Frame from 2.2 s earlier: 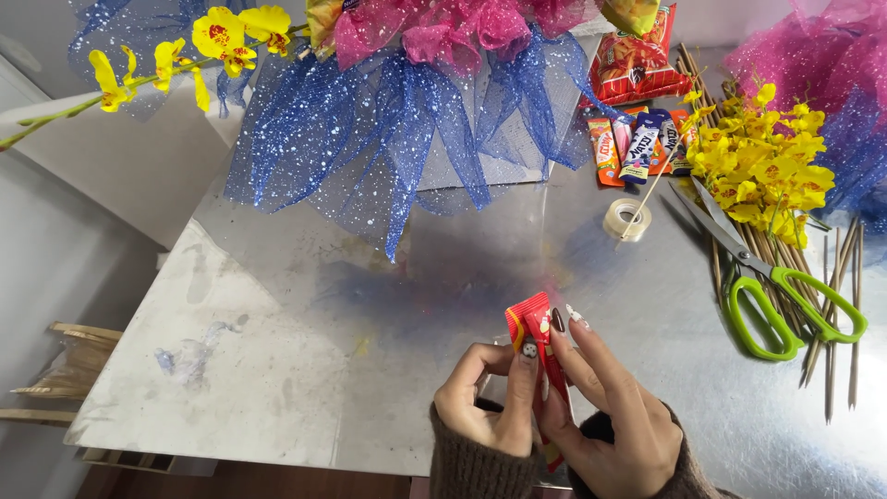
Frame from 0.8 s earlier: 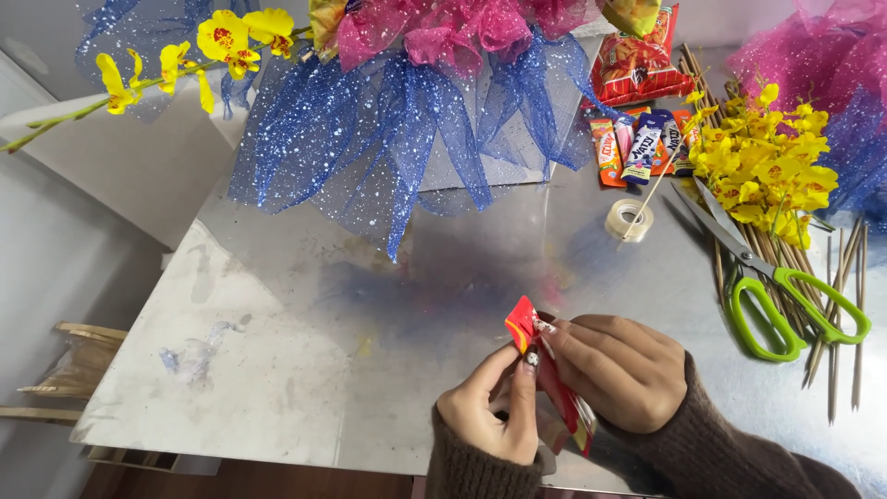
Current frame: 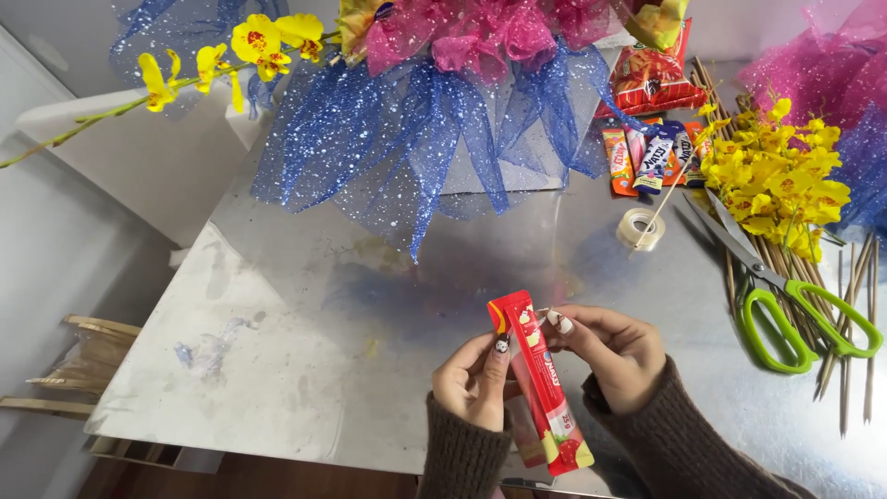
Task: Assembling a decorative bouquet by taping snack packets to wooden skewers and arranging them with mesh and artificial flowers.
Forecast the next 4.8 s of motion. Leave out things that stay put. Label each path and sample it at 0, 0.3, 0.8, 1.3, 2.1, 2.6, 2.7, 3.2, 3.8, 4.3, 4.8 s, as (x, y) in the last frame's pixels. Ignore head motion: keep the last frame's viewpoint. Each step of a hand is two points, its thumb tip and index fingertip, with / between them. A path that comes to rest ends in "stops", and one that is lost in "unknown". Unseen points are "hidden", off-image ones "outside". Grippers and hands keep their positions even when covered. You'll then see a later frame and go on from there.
red snack stick packet: (541, 384) (520, 383) (459, 405) (435, 385) (447, 383) (444, 380) (448, 380) (465, 389) (482, 386) stops
left hand: (505, 345)/(519, 336) (480, 347)/(494, 335) (473, 381)/(449, 343) (420, 353)/(439, 313) (422, 355)/(456, 322) (446, 357)/(445, 323) (451, 358)/(452, 326) (466, 370)/(467, 336) (483, 358)/(483, 336) (461, 347)/(483, 353) (468, 362)/(482, 352)
right hand: (564, 325)/(550, 314) (557, 321)/(541, 311) (487, 326)/(478, 316) (481, 340)/(470, 326) (494, 346)/(483, 338) (509, 381)/(493, 344) (519, 349)/(500, 332) (470, 395)/(492, 348) (486, 357)/(480, 364) (486, 347)/(485, 361) (497, 363)/(497, 364)

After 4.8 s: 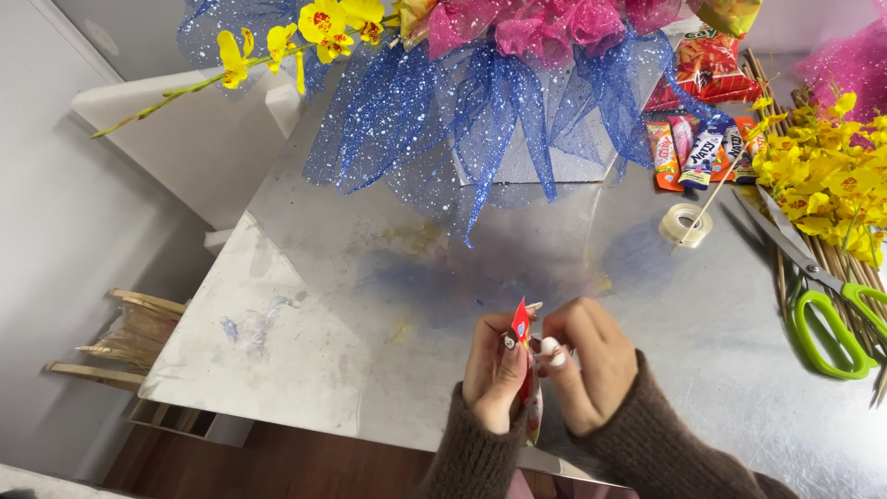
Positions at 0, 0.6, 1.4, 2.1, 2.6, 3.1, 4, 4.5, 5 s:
red snack stick packet: (528, 371) (523, 348) (503, 369) (521, 387) (518, 389) (531, 371) (528, 351) (475, 339) (319, 398)
left hand: (519, 346)/(530, 338) (520, 346)/(526, 319) (466, 311)/(514, 312) (479, 311)/(531, 330) (489, 314)/(529, 344) (513, 315)/(510, 303) (497, 317)/(522, 291) (415, 301)/(448, 272) (241, 382)/(278, 348)
right hand: (556, 346)/(549, 349) (536, 348)/(533, 360) (545, 347)/(546, 366) (572, 349)/(580, 381) (601, 327)/(564, 359) (540, 358)/(548, 354) (548, 359)/(553, 370) (558, 339)/(555, 344) (336, 322)/(348, 322)

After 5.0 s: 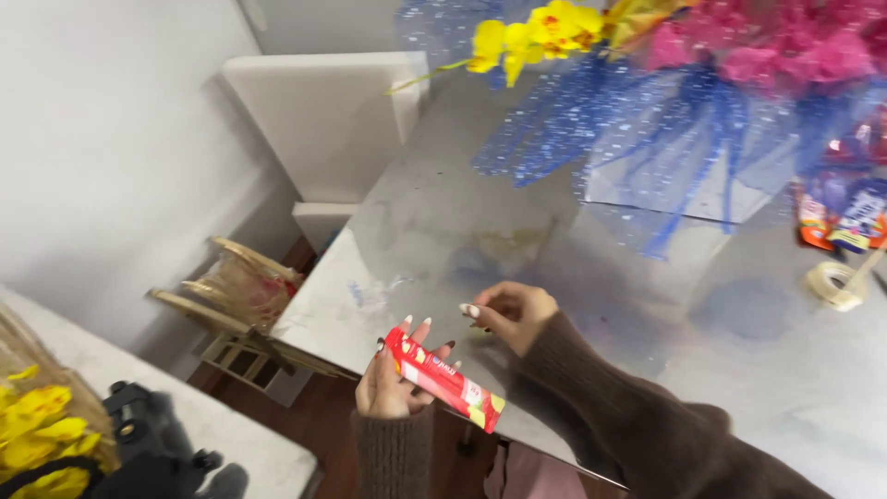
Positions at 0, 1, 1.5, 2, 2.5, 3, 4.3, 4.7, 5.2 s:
red snack stick packet: (443, 380) (415, 391) (557, 362) (674, 372) (712, 380) (722, 387) (692, 405) (579, 382) (375, 413)
left hand: (380, 348)/(409, 324) (351, 356)/(379, 321) (508, 330)/(521, 292) (717, 369)/(636, 287) (717, 373)/(691, 298) (736, 376)/(708, 313) (694, 369)/(701, 345) (565, 349)/(579, 328) (340, 395)/(366, 366)
right hand: (467, 311)/(476, 313) (404, 274)/(397, 270) (585, 418)/(583, 363) (708, 437)/(660, 396) (748, 405)/(701, 397) (766, 354)/(749, 354) (720, 345)/(713, 364) (661, 300)/(649, 309) (381, 292)/(392, 295)

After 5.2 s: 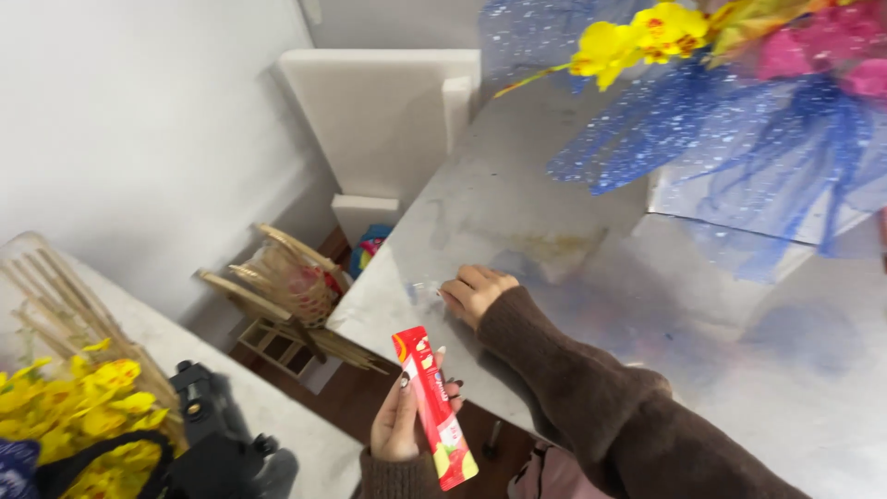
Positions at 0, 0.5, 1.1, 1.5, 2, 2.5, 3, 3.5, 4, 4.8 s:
red snack stick packet: (435, 408) (437, 381) (463, 376) (472, 378) (622, 357) (827, 307) outside outside outside outside
left hand: (403, 386)/(425, 360) (399, 373)/(410, 328) (433, 377)/(449, 320) (453, 379)/(462, 322) (643, 346)/(631, 317) outside outside outside outside outside
right hand: (443, 287)/(453, 290) (433, 292)/(437, 296) (472, 281)/(468, 281) (512, 266)/(518, 304) (705, 422)/(694, 379) outside/(883, 352) outside outside outside outside

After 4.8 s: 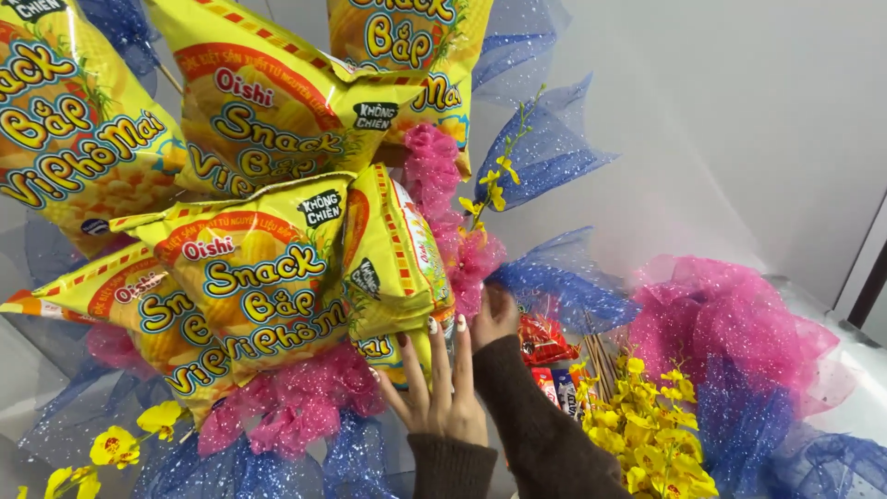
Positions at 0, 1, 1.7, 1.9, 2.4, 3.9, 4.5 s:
blue glitter mesh piece: (560, 279) (684, 305) (686, 468) (655, 450) outside outside (837, 459)
left hand: (453, 368)/(459, 326) (532, 435)/(547, 406) outside outside outside outside outside
right hand: (479, 289)/(483, 287) (594, 359)/(573, 358) (643, 458)/(576, 449) (612, 479)/(575, 464) (597, 492)/(590, 489) outside/(574, 498) (787, 491)/(785, 473)

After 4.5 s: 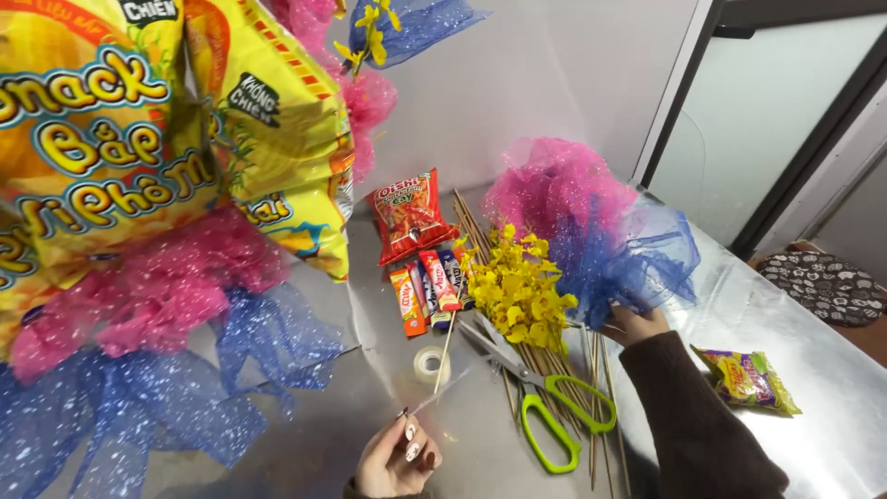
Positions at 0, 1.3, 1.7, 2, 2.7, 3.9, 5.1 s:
blue glitter mesh piece: (643, 263) (617, 269) stops
strip of clear tape: (446, 384) (410, 430) outside outside outside hidden hidden
left hand: (403, 418)/(410, 439) (398, 449)/(417, 458) outside outside outside outside (347, 245)/(358, 204)
right hand: (610, 300)/(609, 290) (459, 442)/(427, 429) outside outside outside (281, 443)/(278, 464) (387, 138)/(387, 143)

